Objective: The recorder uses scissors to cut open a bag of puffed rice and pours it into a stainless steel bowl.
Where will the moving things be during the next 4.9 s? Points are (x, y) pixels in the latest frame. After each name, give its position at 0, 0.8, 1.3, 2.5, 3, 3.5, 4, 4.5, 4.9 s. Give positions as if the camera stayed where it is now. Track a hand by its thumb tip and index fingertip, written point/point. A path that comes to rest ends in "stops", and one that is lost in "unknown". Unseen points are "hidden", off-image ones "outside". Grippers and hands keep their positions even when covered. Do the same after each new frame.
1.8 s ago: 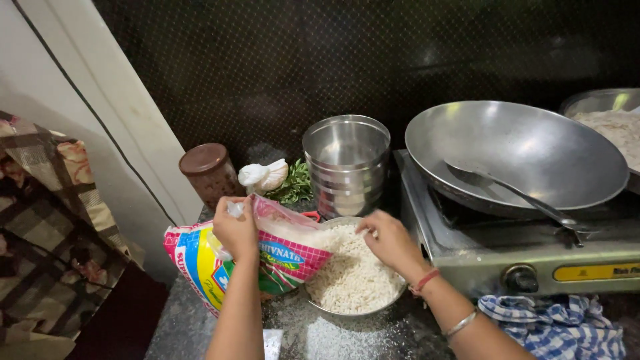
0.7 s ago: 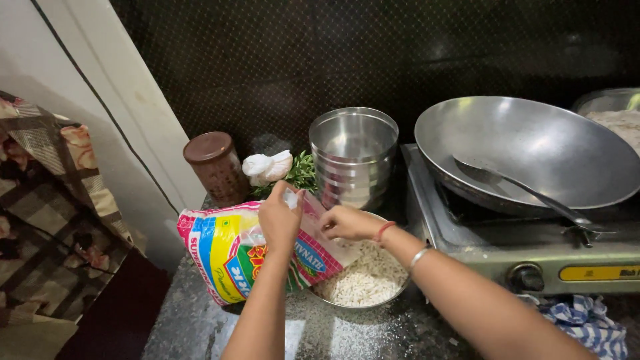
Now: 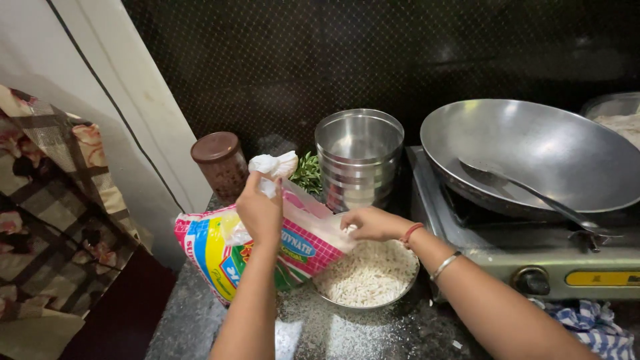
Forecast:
colorful puffed rice bag: (272, 250) (267, 227) (256, 231) (243, 248) (227, 239) (222, 222) (248, 195) (258, 188) (253, 188)
left hand: (279, 180)/(267, 176) (226, 150)/(218, 160) (190, 171)/(186, 181) (210, 210)/(199, 201) (180, 199)/(169, 198) (160, 155)/(156, 162) (218, 153)/(194, 152) (254, 170)/(227, 158) (260, 203)/(237, 187)
right hand: (353, 239)/(345, 230) (367, 264)/(358, 247) (354, 267)/(348, 251) (289, 218)/(294, 158) (255, 202)/(257, 174) (239, 158)/(242, 157) (274, 156)/(275, 134) (282, 202)/(286, 166) (379, 245)/(399, 222)

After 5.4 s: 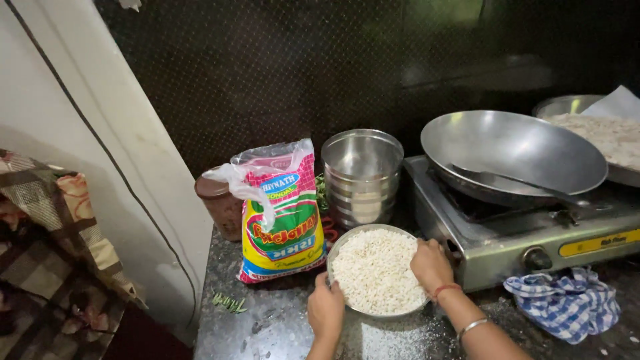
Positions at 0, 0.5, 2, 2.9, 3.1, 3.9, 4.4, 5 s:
shallow round steel sieve bowl: (381, 270) (371, 278) (397, 299) (380, 311) (375, 310) (376, 318) (368, 314) (376, 286)
left hand: (335, 283)/(326, 275) (314, 282)/(309, 274) (335, 321)/(333, 306) (313, 310)/(318, 289) (307, 306)/(314, 287) (306, 311)/(315, 292) (294, 287)/(315, 275) (293, 308)/(316, 297)
right hand: (420, 252)/(419, 242) (420, 260)/(419, 245) (449, 269)/(428, 264) (385, 335)/(353, 283) (368, 315)/(353, 290) (384, 322)/(360, 283) (404, 272)/(389, 273) (421, 260)/(406, 264)

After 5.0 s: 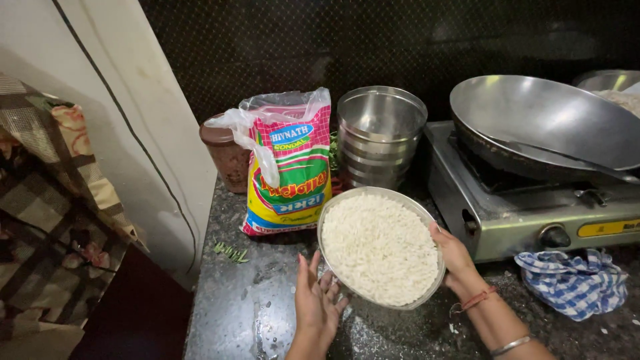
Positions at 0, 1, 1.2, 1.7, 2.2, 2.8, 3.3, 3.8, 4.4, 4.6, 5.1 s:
shallow round steel sieve bowl: (381, 247) (374, 260) (373, 266) (372, 261) (386, 255) (381, 251) (393, 256) (387, 248) (374, 254) (378, 256) (389, 253)
left hand: (298, 258)/(321, 251) (322, 267)/(331, 256) (305, 242)/(329, 237) (278, 228)/(315, 219) (292, 227)/(336, 220) (291, 224)/(334, 218) (311, 230)/(341, 223) (299, 221)/(340, 215) (301, 247)/(322, 236) (304, 246)/(324, 235) (280, 238)/(311, 237)
right hand: (431, 224)/(414, 228) (443, 223)/(420, 232) (426, 227)/(403, 237) (432, 225)/(401, 235) (451, 210)/(406, 229) (444, 212)/(407, 222) (441, 223)/(417, 233) (446, 219)/(422, 229) (420, 237)/(416, 218) (439, 211)/(436, 196) (453, 224)/(429, 227)

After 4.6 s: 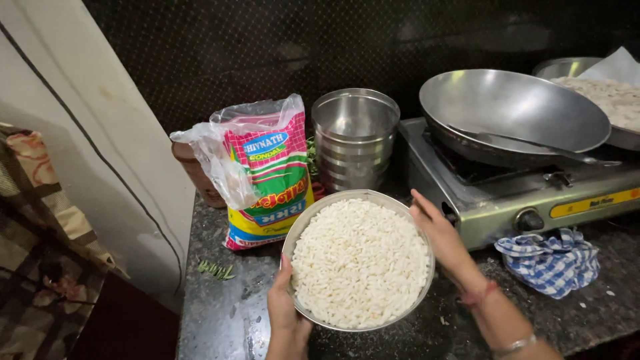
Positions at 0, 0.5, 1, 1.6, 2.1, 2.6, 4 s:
shallow round steel sieve bowl: (358, 260) (370, 255) (369, 245) (367, 251) (375, 257) (387, 256) (383, 249)
left hand: (283, 257)/(303, 244) (257, 251)/(290, 246) (274, 249)/(311, 245) (287, 250)/(325, 243) (290, 257)/(330, 248) (306, 275)/(338, 261) (325, 273)/(346, 254)
right hand: (414, 209)/(410, 195) (428, 221)/(407, 225) (429, 217)/(405, 222) (429, 222)/(406, 225) (436, 226)/(412, 228) (441, 219)/(416, 222) (440, 219)/(417, 220)

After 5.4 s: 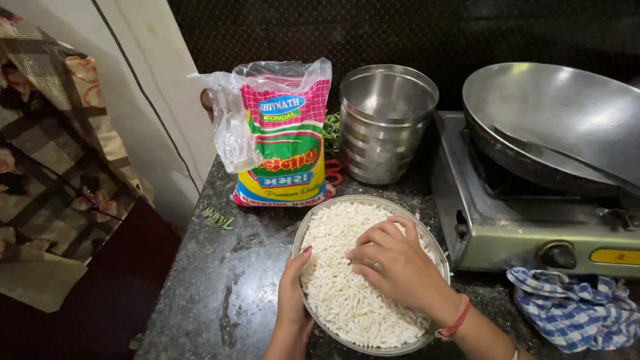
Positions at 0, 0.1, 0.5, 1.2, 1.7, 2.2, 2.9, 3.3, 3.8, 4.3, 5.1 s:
shallow round steel sieve bowl: (371, 275) (371, 275) (370, 277) (371, 277) (371, 277) (371, 276) (362, 277) (328, 271) (347, 273) (357, 276) (363, 265)
left hand: (306, 251)/(318, 237) (306, 252)/(319, 238) (306, 253)/(318, 240) (307, 254)/(317, 241) (306, 253)/(317, 241) (307, 252)/(317, 241) (298, 258)/(313, 249) (264, 260)/(280, 251) (283, 256)/(299, 248) (292, 256)/(312, 247) (295, 242)/(315, 236)
right hand: (355, 271)/(353, 262) (353, 274)/(350, 262) (353, 276)/(354, 268) (349, 274)/(351, 267) (353, 276)/(352, 264) (351, 275)/(354, 264) (374, 250)/(378, 245) (425, 219)/(436, 199) (366, 280)/(351, 274) (361, 314)/(342, 312) (413, 222)/(410, 200)

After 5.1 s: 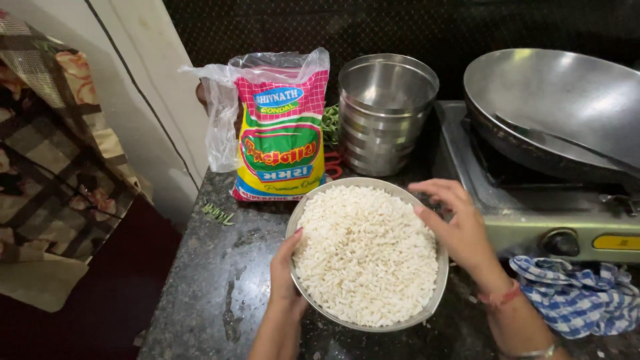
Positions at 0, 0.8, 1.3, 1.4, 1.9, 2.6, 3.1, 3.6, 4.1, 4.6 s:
shallow round steel sieve bowl: (367, 254) (378, 255) (369, 249) (364, 250) (361, 243) (351, 240) (345, 241) (349, 246) (347, 245) (365, 245)
left hand: (299, 232)/(319, 226) (301, 222)/(324, 211) (302, 225)/(318, 216) (298, 223)/(317, 215) (291, 214)/(307, 210) (284, 222)/(300, 212) (279, 224)/(297, 215) (284, 228)/(300, 219) (282, 228)/(299, 220) (294, 226)/(315, 219)
right hand: (418, 210)/(414, 188) (438, 228)/(416, 224) (427, 216)/(397, 225) (424, 222)/(403, 215) (446, 212)/(425, 218) (404, 308)/(396, 289) (427, 326)/(423, 315) (393, 318)/(381, 295) (450, 270)/(447, 261) (423, 205)/(400, 208)

